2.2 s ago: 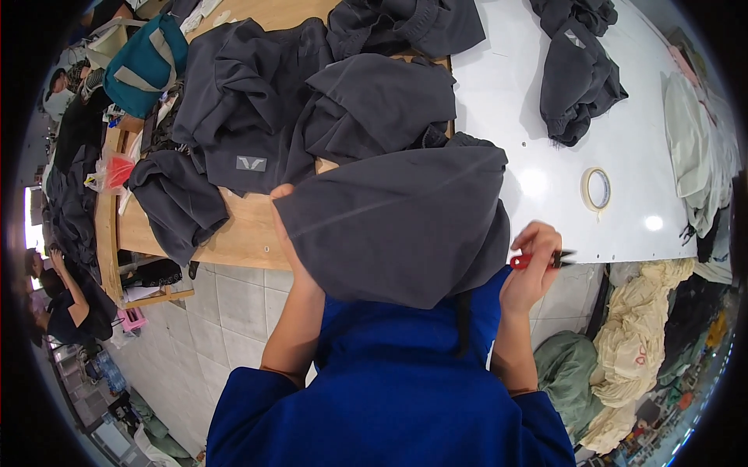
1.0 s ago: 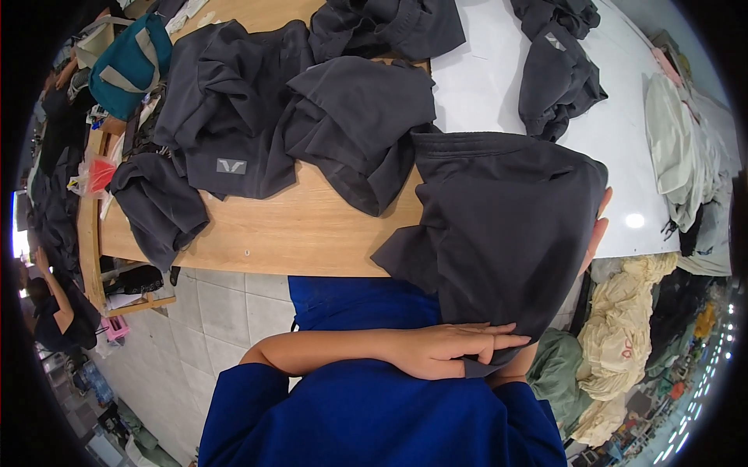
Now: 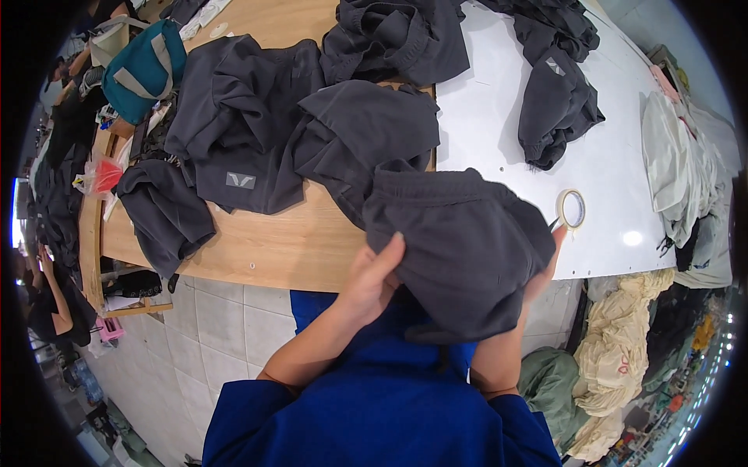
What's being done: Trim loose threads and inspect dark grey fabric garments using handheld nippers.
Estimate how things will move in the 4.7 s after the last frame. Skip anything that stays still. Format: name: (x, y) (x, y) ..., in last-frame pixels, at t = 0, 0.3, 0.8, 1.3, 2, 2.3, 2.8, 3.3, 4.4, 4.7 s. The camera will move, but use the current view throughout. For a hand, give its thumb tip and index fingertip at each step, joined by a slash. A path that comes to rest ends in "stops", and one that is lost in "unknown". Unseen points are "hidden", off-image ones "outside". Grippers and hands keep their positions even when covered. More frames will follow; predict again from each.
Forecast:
dark grey shorts: (458, 245) (421, 223) (422, 214) (425, 211) (426, 215) (424, 217) (421, 220) (421, 219) (419, 227) (414, 229)
red thread nippers: (553, 225) (538, 258) (453, 251) (469, 251) (463, 253) (456, 256) (441, 261) (424, 267) (490, 226) (501, 219)
left hand: (397, 236)/(416, 227) (372, 227)/(392, 211) (399, 212)/(420, 210) (410, 219)/(434, 213) (408, 229)/(434, 218) unknown
right hand: (549, 220)/(528, 202) (529, 239)/(528, 225) (436, 247)/(453, 215) (460, 248)/(474, 218) (455, 252)/(471, 222) (458, 250)/(467, 224) (489, 254)/(499, 226) (430, 275)/(426, 249) (465, 258)/(468, 235) (496, 222)/(497, 207)

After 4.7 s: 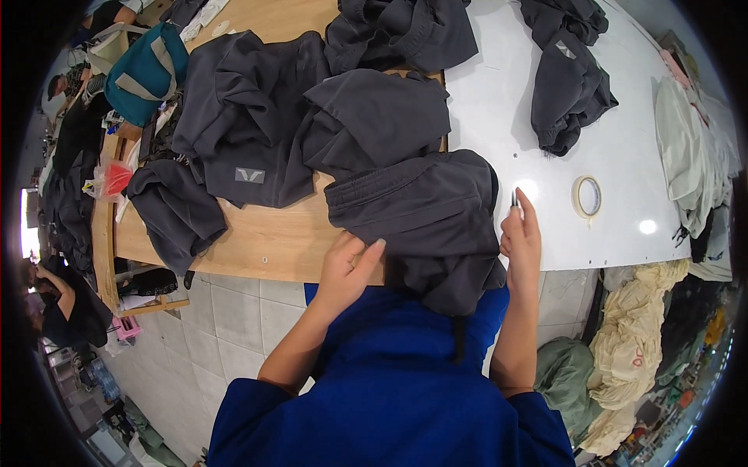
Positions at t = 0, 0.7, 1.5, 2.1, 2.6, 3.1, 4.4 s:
dark grey shorts: (427, 219) (489, 213) (454, 232) (455, 232) (459, 239) (461, 238) (467, 248)
red thread nippers: (515, 208) (510, 225) (502, 246) (507, 249) (521, 263) (494, 271) (464, 317)
left hand: (378, 245)/(380, 240) (402, 232)/(406, 209) (457, 247)/(441, 246) (410, 224)/(434, 220) (409, 228)/(439, 226) (439, 245)/(441, 231) (420, 233)/(430, 226)
right hand: (510, 211)/(510, 195) (630, 255)/(616, 228) (481, 245)/(493, 253) (475, 253)/(498, 246) (488, 274)/(513, 266) (489, 276)/(498, 253) (447, 332)/(455, 304)

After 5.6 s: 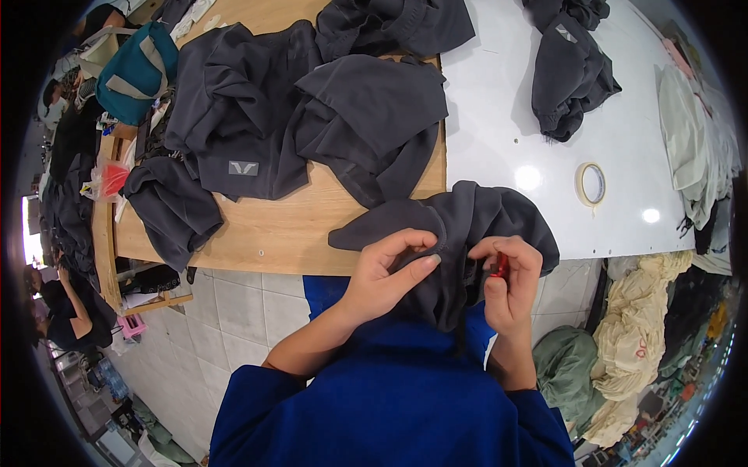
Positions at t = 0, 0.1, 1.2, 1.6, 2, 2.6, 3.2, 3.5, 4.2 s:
dark grey shorts: (456, 239) (455, 240) (458, 251) (457, 252) (456, 248) (453, 254) (442, 257) (460, 252) (462, 233)
red thread nippers: (500, 265) (483, 270) (478, 272) (488, 272) (475, 275) (488, 314) (497, 252) (446, 243) (532, 234)
left hand: (434, 263)/(438, 243) (433, 274)/(439, 256) (434, 291)/(445, 274) (432, 290)/(445, 272) (434, 286)/(443, 269) (389, 268)/(415, 273) (402, 279)/(405, 261) (416, 334)/(408, 320) (415, 251)/(404, 250)
right hand: (479, 277)/(489, 243) (467, 277)/(479, 247) (461, 289)/(470, 265) (462, 288)/(472, 268) (462, 283)/(474, 256) (445, 318)/(454, 299) (491, 260)/(468, 222) (422, 253)/(419, 222) (510, 231)/(483, 196)

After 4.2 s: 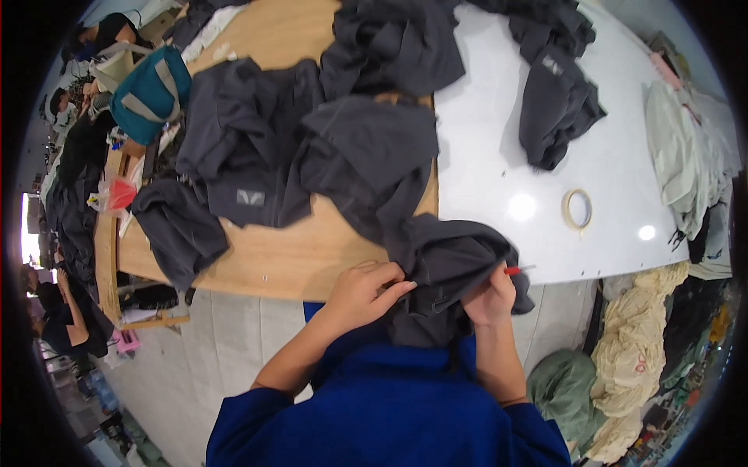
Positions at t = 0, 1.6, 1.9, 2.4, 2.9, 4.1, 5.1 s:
dark grey shorts: (450, 271) (436, 192) (435, 197) (438, 201) (437, 205) stops
red thread nippers: (514, 270) (497, 273) (517, 282) (483, 270) (467, 285) (459, 288) (446, 317)
left hand: (408, 287)/(398, 287) (367, 248)/(369, 226) (399, 225)/(422, 228) (407, 242)/(419, 233) (413, 259)/(421, 246) (411, 265)/(416, 247) (408, 262)/(423, 252)
right hand: (493, 268)/(469, 237) (472, 254)/(469, 246) (503, 262)/(492, 258) (474, 273)/(475, 237) (450, 283)/(467, 261) (445, 288)/(458, 268) (435, 295)/(439, 281)

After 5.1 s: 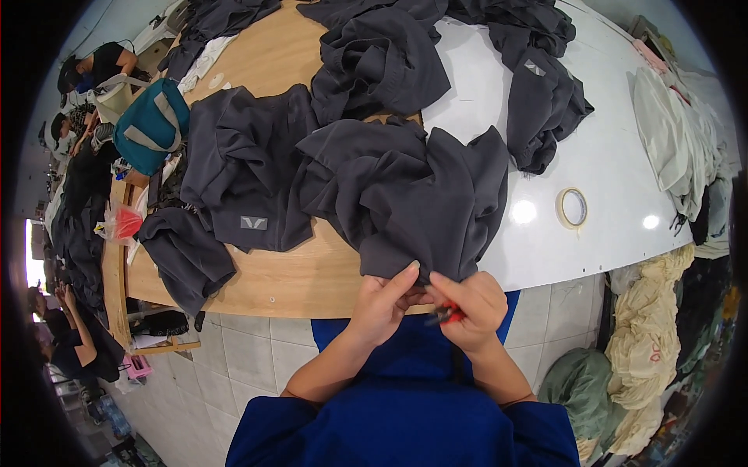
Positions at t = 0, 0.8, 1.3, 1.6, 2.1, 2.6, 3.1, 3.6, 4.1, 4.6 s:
dark grey shorts: (430, 208) (427, 214) (429, 214) (429, 216) (430, 218) (436, 228) (431, 219) stops
red thread nippers: (448, 314) (460, 292) (456, 290) (454, 291) (474, 300) (488, 288) (466, 295) (489, 273) (484, 273) (467, 286)
left hand: (406, 263)/(420, 253) (405, 266)/(414, 250) (409, 267)/(416, 253) (410, 269)/(417, 254) (403, 265)/(418, 253) (433, 295)/(438, 259) (427, 279)/(433, 273) (436, 294)/(431, 288) (422, 270)/(418, 248) (427, 275)/(423, 252)
right hand: (435, 294)/(437, 279) (447, 293)/(460, 266) (447, 294)/(458, 271) (446, 294)/(457, 272) (439, 298)/(461, 263) (471, 289)/(461, 299) (443, 291)/(449, 270) (457, 275)/(454, 271) (485, 266)/(478, 247) (451, 293)/(453, 267)

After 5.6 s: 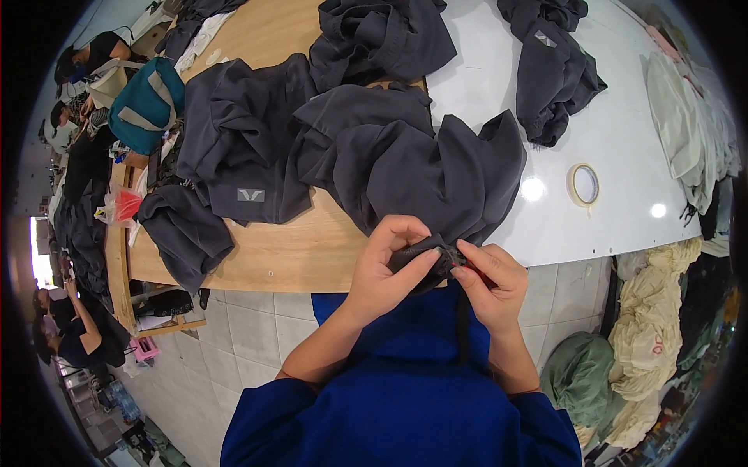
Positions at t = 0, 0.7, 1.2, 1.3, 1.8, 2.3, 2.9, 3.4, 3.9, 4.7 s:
red thread nippers: (470, 267) (479, 268) (500, 278) (460, 312) (458, 281) (476, 291) (470, 311) (478, 285) (464, 286) (456, 290)
left hand: (432, 256)/(427, 233) (429, 252)/(426, 232) (415, 241)/(407, 228) (406, 239)/(397, 229) (409, 243)/(393, 238) (420, 261)/(423, 238) (425, 263)/(393, 191) (412, 256)/(383, 187) (420, 262)/(398, 196) (426, 266)/(412, 204)
right hand: (455, 271)/(460, 242) (451, 276)/(468, 238) (468, 288)/(469, 271) (443, 328)/(442, 299) (434, 295)/(446, 260) (433, 289)/(450, 256) (433, 289)/(443, 278) (450, 303)/(475, 263) (454, 296)/(467, 264) (453, 299)/(461, 273)

